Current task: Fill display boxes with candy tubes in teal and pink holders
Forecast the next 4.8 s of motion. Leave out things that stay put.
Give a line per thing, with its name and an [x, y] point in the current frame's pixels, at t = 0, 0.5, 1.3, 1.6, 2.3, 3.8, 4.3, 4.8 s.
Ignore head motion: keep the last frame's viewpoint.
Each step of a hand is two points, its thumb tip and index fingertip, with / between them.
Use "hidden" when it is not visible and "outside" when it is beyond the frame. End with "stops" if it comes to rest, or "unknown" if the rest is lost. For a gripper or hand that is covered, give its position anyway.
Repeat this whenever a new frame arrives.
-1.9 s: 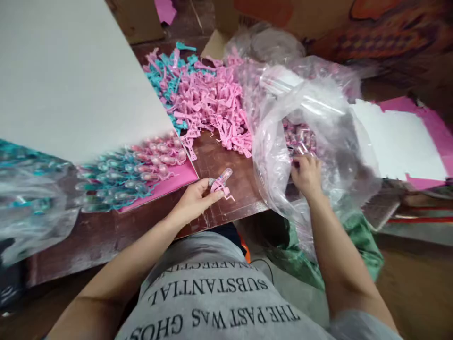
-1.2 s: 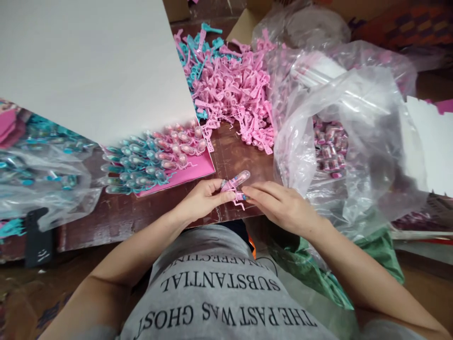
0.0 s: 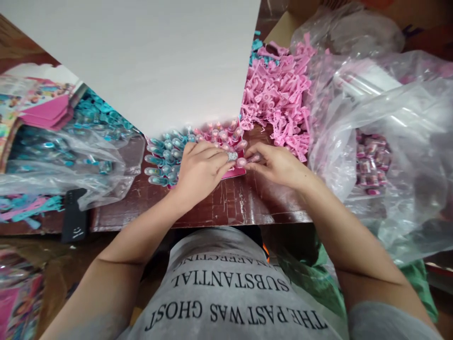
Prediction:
pink plastic holders: [239, 162] [239, 152] hidden hidden hidden hidden hidden hidden
clear candy tube: [242, 163] [244, 148] hidden hidden hidden hidden hidden hidden
pink plastic holders: hidden hidden [292, 164] [293, 185] [288, 189] [272, 198] [260, 207] [223, 213]
clear candy tube: hidden hidden hidden [369, 175] [366, 189] [280, 187] [277, 201] [234, 207]
clear candy tube: hidden hidden hidden hidden hidden [312, 203] [278, 210] [242, 226]
left hand: [239, 162]/[230, 165] [230, 154]/[222, 160] [292, 170]/[290, 157] [284, 176]/[302, 173] [295, 196]/[294, 185] [285, 206]/[272, 201] [266, 212]/[259, 208] [231, 226]/[231, 223]
right hand: [245, 164]/[246, 159] [246, 151]/[243, 149] [378, 177]/[384, 167] [360, 176]/[362, 174] [355, 194]/[358, 175] [322, 210]/[313, 199] [279, 210]/[274, 217] [242, 224]/[227, 200]

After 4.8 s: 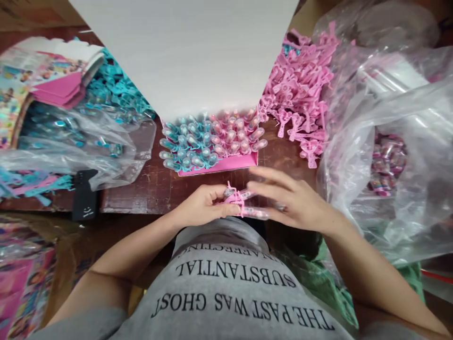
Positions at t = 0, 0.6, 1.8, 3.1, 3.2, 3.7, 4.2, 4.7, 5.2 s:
pink plastic holders: [236, 200] [234, 166] [234, 154] hidden hidden hidden hidden hidden hidden
clear candy tube: [248, 195] [233, 165] [235, 147] hidden hidden hidden hidden hidden hidden
clear candy tube: [255, 213] [237, 177] [233, 159] hidden hidden hidden hidden hidden hidden
pink plastic holders: hidden hidden hidden [301, 130] [299, 133] [303, 191] [296, 194] [297, 192] [275, 183]
clear candy tube: hidden hidden hidden hidden [413, 177] [316, 187] [307, 192] [304, 192] [283, 175]
left hand: [245, 213]/[242, 210] [223, 171]/[219, 174] [228, 166]/[223, 170] [287, 146]/[303, 133] [286, 153]/[301, 138] [303, 187]/[280, 200] [296, 194]/[291, 201] [292, 192]/[294, 195] [284, 193]/[280, 183]
right hand: [256, 211]/[242, 187] [243, 168]/[244, 171] [247, 157]/[240, 152] [397, 171]/[395, 165] [398, 173]/[407, 167] [321, 191]/[313, 182] [309, 199]/[306, 187] [308, 191]/[300, 194] [299, 193]/[294, 177]

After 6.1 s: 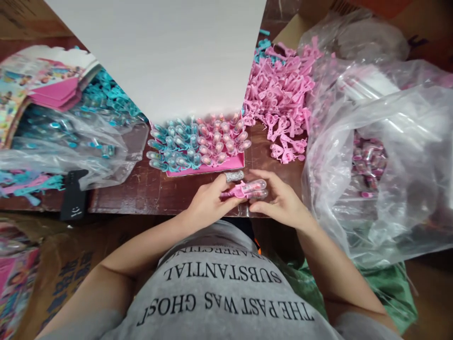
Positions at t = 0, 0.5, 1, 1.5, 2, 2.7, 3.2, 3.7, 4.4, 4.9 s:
candy display box: [197, 115] [197, 115] [197, 115] [197, 115] [204, 143] [203, 141] [203, 145] [206, 142] [198, 139] [198, 137]
pink plastic holders: [237, 192] [236, 161] [225, 159] [227, 158] hidden hidden hidden hidden hidden hidden
clear candy tube: [256, 186] [249, 157] [234, 161] [242, 158] hidden hidden hidden hidden hidden hidden
clear candy tube: [257, 195] [229, 161] [220, 156] [229, 159] hidden hidden hidden hidden hidden hidden
left hand: [245, 197]/[237, 186] [214, 159]/[218, 164] [204, 163]/[207, 162] outside/[50, 27] [139, 162]/[129, 162] [144, 154]/[118, 163] [152, 165]/[140, 173] [151, 164]/[144, 168] [125, 135]/[112, 108] [197, 148]/[205, 122]
right hand: [247, 207]/[246, 181] [246, 161]/[242, 160] [237, 160]/[238, 158] [254, 138]/[252, 122] [248, 154]/[250, 153] [248, 145]/[251, 149] [249, 156]/[254, 161] [249, 159]/[251, 160] [258, 119]/[253, 102] [271, 81]/[278, 55]

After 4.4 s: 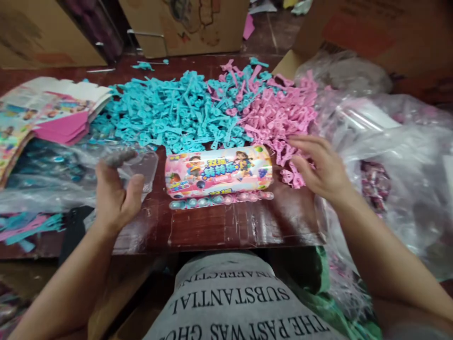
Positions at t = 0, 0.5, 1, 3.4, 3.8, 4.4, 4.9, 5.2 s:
candy display box: [219, 177] [219, 174] [224, 170] [267, 336] stops
clear plastic wrapping sleeve: hidden hidden [369, 116] hidden [249, 280] [239, 302] [240, 307] [243, 316]
left hand: [146, 178]/[135, 152] [216, 184]/[224, 157] [214, 184]/[225, 153] unknown
right hand: [281, 160]/[275, 144] [284, 120]/[288, 97] [370, 114]/[373, 115] unknown

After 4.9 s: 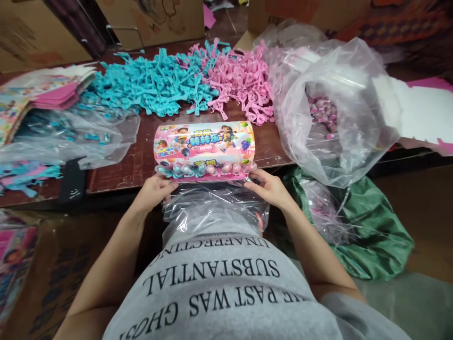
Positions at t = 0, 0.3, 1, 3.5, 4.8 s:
candy display box: [205, 151] [205, 151] [205, 151] [187, 113] [171, 10]
clear plastic wrapping sleeve: [214, 208] [215, 212] [228, 204] [199, 133] [179, 41]
left hand: [181, 186]/[172, 178] [176, 194]/[174, 188] [179, 192]/[180, 198] [115, 134]/[140, 122] [85, 38]/[43, 27]
right hand: [245, 184]/[247, 166] [257, 180]/[259, 184] [264, 177]/[266, 179] unknown

